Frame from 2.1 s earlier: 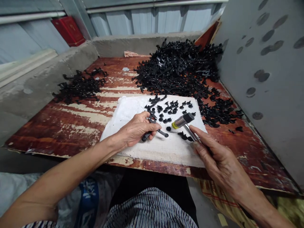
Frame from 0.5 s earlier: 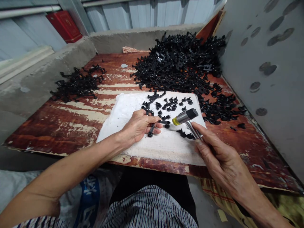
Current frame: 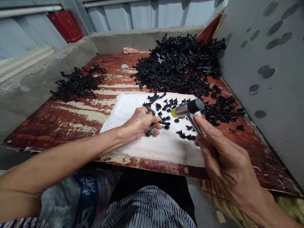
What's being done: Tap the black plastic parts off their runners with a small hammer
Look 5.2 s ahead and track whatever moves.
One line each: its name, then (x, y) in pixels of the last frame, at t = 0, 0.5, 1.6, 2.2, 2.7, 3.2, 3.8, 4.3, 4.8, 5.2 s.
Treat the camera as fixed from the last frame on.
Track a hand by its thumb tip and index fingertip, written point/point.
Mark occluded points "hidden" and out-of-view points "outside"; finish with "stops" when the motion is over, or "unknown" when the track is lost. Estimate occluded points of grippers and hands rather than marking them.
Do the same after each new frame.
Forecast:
small hammer with yellow tip: (197, 127) (185, 127) (203, 128) (211, 131) (221, 134) (200, 141) (192, 136) stops
bunch of black plastic runners: (154, 98) (154, 98) (154, 98) (159, 107) (166, 118) (170, 147) (129, 108) (130, 109) stops
left hand: (160, 118)/(156, 113) (160, 119)/(155, 113) (131, 75)/(130, 72) (150, 95)/(155, 94) (176, 117)/(175, 110) (186, 150)/(176, 143) (138, 107)/(133, 105) stops
right hand: (199, 140)/(189, 117) (200, 143)/(186, 119) (203, 137)/(200, 120) unknown

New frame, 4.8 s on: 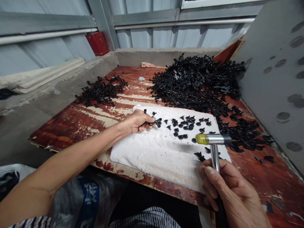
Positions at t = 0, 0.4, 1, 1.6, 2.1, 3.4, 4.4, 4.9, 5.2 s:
small hammer with yellow tip: (215, 163) (215, 163) (191, 138) (170, 116) (169, 122) (169, 125) (160, 135) (171, 137) (173, 142)
bunch of black plastic runners: (149, 122) (150, 122) (150, 120) (150, 120) (149, 122) (137, 138) (148, 159) (139, 128) (140, 124)
left hand: (156, 122)/(153, 120) (155, 120)/(152, 119) (154, 120)/(152, 119) (154, 121)/(151, 119) (154, 121)/(153, 121) (150, 133)/(145, 129) (157, 150)/(155, 138) (144, 123)/(143, 124) (145, 118)/(145, 120)
right hand: (204, 164)/(201, 165) (204, 166)/(202, 166) (196, 151)/(187, 131) (182, 129)/(170, 112) (181, 132)/(170, 116) (161, 123)/(162, 127) (149, 133)/(156, 142) (160, 136)/(164, 138) (164, 142)/(166, 143)

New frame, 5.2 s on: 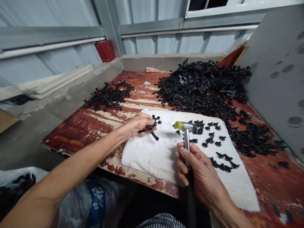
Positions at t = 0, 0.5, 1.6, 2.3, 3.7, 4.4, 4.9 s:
small hammer with yellow tip: (187, 147) (187, 145) (174, 120) (177, 112) (194, 137) (194, 133) (188, 124)
bunch of black plastic runners: (150, 128) (151, 127) (150, 127) (150, 127) (176, 142) (170, 144) (165, 135)
left hand: (154, 122)/(155, 124) (155, 123)/(156, 124) (155, 123)/(154, 125) (155, 124)/(155, 126) (185, 150)/(180, 150) (171, 144)/(165, 149) (166, 133)/(159, 139)
right hand: (179, 147)/(179, 147) (180, 146)/(179, 145) (179, 129)/(169, 113) (178, 126)/(168, 110) (183, 141)/(187, 139) (188, 137)/(188, 138) (196, 133)/(183, 121)

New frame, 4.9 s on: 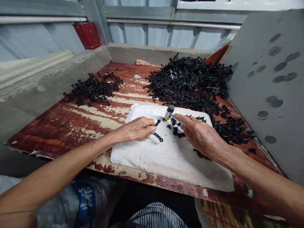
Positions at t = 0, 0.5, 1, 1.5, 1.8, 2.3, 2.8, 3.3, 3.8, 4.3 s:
small hammer with yellow tip: (177, 119) (198, 129) (194, 158) (194, 157) (194, 157) (183, 117) (189, 109) (181, 115) (180, 124) (200, 127)
bunch of black plastic runners: (155, 130) (159, 122) (161, 121) (162, 121) (162, 121) (161, 122) (161, 121) (161, 122) (149, 123) (154, 120)
left hand: (157, 129)/(149, 135) (161, 119)/(153, 123) (163, 118)/(155, 121) (164, 118)/(155, 121) (163, 118)/(155, 120) (161, 118)/(155, 121) (162, 118)/(155, 121) (161, 119)/(155, 123) (159, 122)/(155, 122) (162, 121)/(160, 121)
right hand: (185, 127)/(173, 116) (194, 131)/(190, 120) (195, 160)/(186, 148) (196, 159)/(186, 147) (197, 161)/(187, 147) (190, 126)/(179, 110) (189, 120)/(178, 104) (191, 125)/(179, 110) (192, 135)/(177, 120) (203, 132)/(194, 117)

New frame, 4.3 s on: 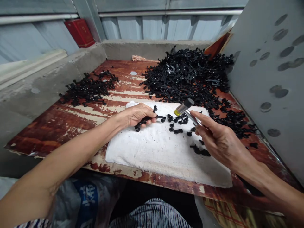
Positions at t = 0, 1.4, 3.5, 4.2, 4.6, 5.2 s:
small hammer with yellow tip: (196, 123) (199, 131) (231, 129) (234, 130) (235, 132) (237, 134)
bunch of black plastic runners: hidden hidden hidden (161, 90) (158, 97) (159, 116)
left hand: (157, 118)/(155, 118) (155, 117)/(154, 119) (140, 78)/(135, 75) (162, 96)/(165, 90) (156, 101)/(163, 94) (159, 118)/(159, 116)
right hand: (199, 128)/(190, 113) (202, 137)/(195, 122) (230, 131)/(224, 122) (233, 129)/(226, 121) (236, 130)/(227, 122) (234, 133)/(228, 124)

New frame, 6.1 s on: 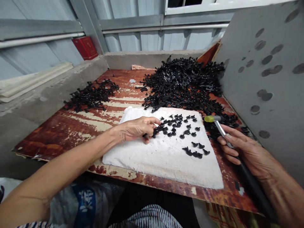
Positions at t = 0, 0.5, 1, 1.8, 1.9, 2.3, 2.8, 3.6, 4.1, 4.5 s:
small hammer with yellow tip: (225, 136) (225, 137) (225, 137) (225, 137) (225, 137) (225, 137) (222, 140) (178, 127) (191, 120) (177, 128)
bunch of black plastic runners: (156, 129) (157, 133) (155, 137) (157, 134) stops
left hand: (156, 136)/(162, 126) (159, 137)/(162, 130) (161, 129)/(162, 135) (163, 128)/(162, 134) (163, 128)/(162, 134) (163, 129)/(162, 135) (161, 128)/(158, 132) (165, 128)/(156, 131) (159, 129)/(154, 132) (158, 129)/(155, 133)
right hand: (223, 135)/(220, 127) (223, 136)/(219, 127) (222, 135)/(220, 127) (222, 136)/(220, 127) (222, 136)/(220, 127) (222, 135)/(220, 128) (219, 135)/(215, 127) (188, 139)/(176, 123) (192, 136)/(179, 116) (190, 139)/(178, 122)

